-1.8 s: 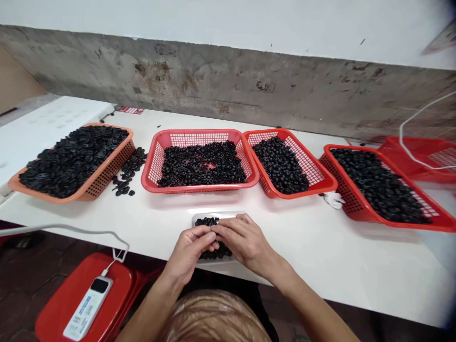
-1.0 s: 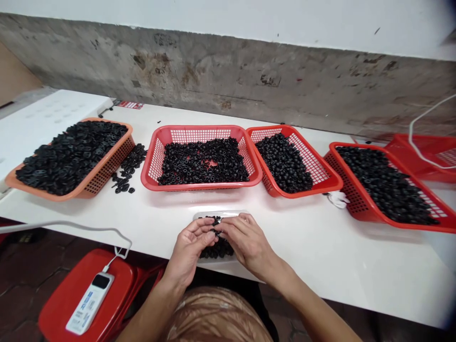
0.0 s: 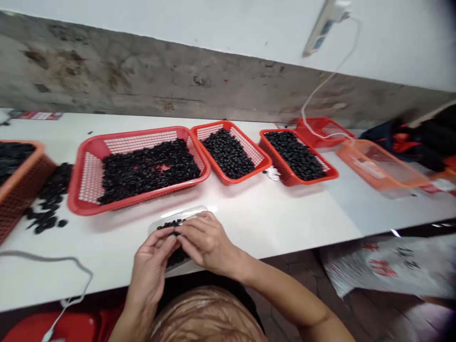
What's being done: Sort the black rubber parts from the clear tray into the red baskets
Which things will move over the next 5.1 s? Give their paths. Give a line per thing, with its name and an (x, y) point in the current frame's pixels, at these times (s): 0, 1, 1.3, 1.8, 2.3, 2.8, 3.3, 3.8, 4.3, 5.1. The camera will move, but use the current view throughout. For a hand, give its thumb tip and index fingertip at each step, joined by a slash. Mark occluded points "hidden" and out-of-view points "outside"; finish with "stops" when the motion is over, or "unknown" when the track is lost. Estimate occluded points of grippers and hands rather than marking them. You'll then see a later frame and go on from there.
small black rubber part: (175, 233) (171, 234) (173, 233) hidden hidden hidden hidden hidden hidden (168, 240)
left hand: (177, 236)/(171, 230) (177, 233)/(182, 224) (176, 231)/(181, 225) (173, 230)/(180, 226) (172, 241)/(176, 235) (175, 240)/(177, 233) (174, 238)/(180, 235) (179, 245)/(185, 250) (179, 243)/(184, 232) (171, 242)/(179, 242)
right hand: (179, 239)/(173, 232) (174, 241)/(165, 229) (175, 238)/(166, 227) (169, 241)/(166, 224) (173, 245)/(167, 240) (169, 254)/(167, 233) (168, 247)/(171, 236) (172, 253)/(176, 245) (172, 255)/(181, 240) (173, 237)/(162, 240)

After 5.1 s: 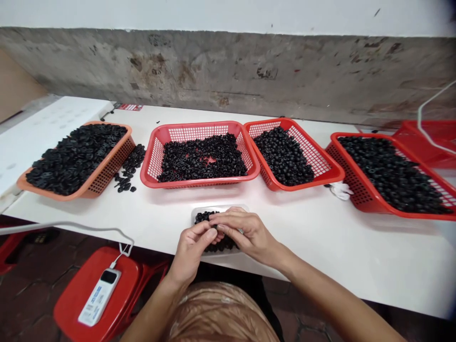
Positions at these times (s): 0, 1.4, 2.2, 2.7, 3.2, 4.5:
small black rubber part: (214, 227) (254, 174) hidden hidden hidden hidden
left hand: (216, 229)/(222, 232) (197, 221)/(200, 217) (203, 227)/(205, 222) (219, 234)/(225, 225) (215, 226)/(213, 221) (218, 227)/(220, 224)
right hand: (221, 226)/(209, 225) (248, 178)/(247, 173) (237, 237)/(237, 239) (229, 237)/(227, 237) (234, 218)/(232, 223) (227, 226)/(228, 222)

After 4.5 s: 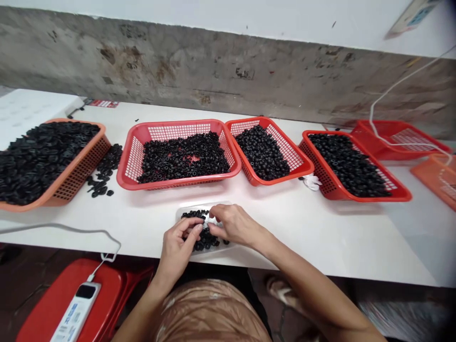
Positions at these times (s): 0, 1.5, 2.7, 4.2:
left hand: (202, 225)/(204, 222) (202, 220)/(207, 220) (202, 227)/(196, 214) (208, 228)/(207, 223)
right hand: (211, 224)/(212, 220) (210, 219)/(208, 220) (209, 246)/(197, 223) (214, 227)/(211, 226)

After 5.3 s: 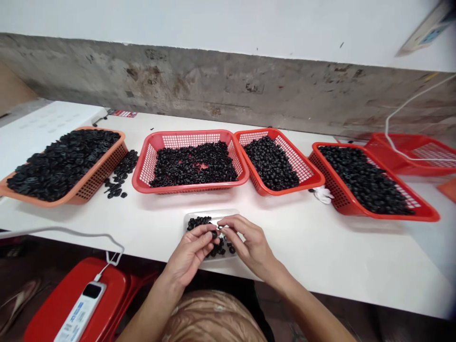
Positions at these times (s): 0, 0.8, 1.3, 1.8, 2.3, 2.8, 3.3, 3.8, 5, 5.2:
small black rubber part: (215, 233) (208, 225) (209, 230) (210, 231) (212, 232) (215, 234) (217, 235) (216, 234) (218, 239) (218, 239)
left hand: (214, 233)/(213, 227) (209, 225)/(206, 219) (213, 233)/(209, 220) (211, 231)/(208, 225) (219, 235)/(220, 235) (225, 237)/(224, 239) (219, 234)/(220, 231) (218, 234)/(215, 222) (219, 237)/(222, 243) (219, 239)/(223, 239)
right hand: (225, 229)/(217, 226) (213, 237)/(206, 236) (219, 236)/(207, 231) (226, 239)/(211, 216) (227, 239)/(207, 221) (227, 244)/(205, 217) (226, 228)/(218, 228) (223, 236)/(215, 232) (215, 248)/(210, 232) (219, 244)/(209, 236)

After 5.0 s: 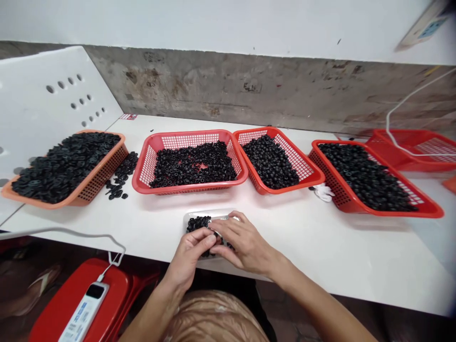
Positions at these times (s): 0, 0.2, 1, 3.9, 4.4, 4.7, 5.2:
left hand: (218, 235)/(221, 241) (217, 238)/(222, 238) (217, 239)/(221, 246) outside/(394, 299) unknown
right hand: (214, 246)/(208, 230) (218, 242)/(208, 234) (217, 242)/(211, 231) (250, 200)/(244, 201) (262, 197)/(252, 193) (260, 204)/(258, 204) (259, 200)/(249, 202)

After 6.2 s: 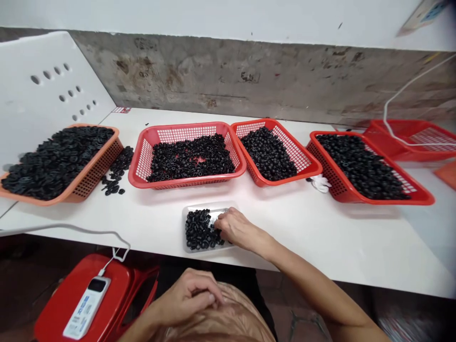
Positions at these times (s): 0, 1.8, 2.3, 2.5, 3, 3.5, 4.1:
small black rubber part: hidden hidden (207, 224) (204, 220) (204, 219) (209, 217) (188, 225)
left hand: (218, 294)/(226, 306) (197, 221)/(202, 214) (206, 222)/(205, 209) (204, 220)/(204, 210) (205, 220)/(205, 211) (210, 216)/(208, 209) (188, 220)/(189, 218)

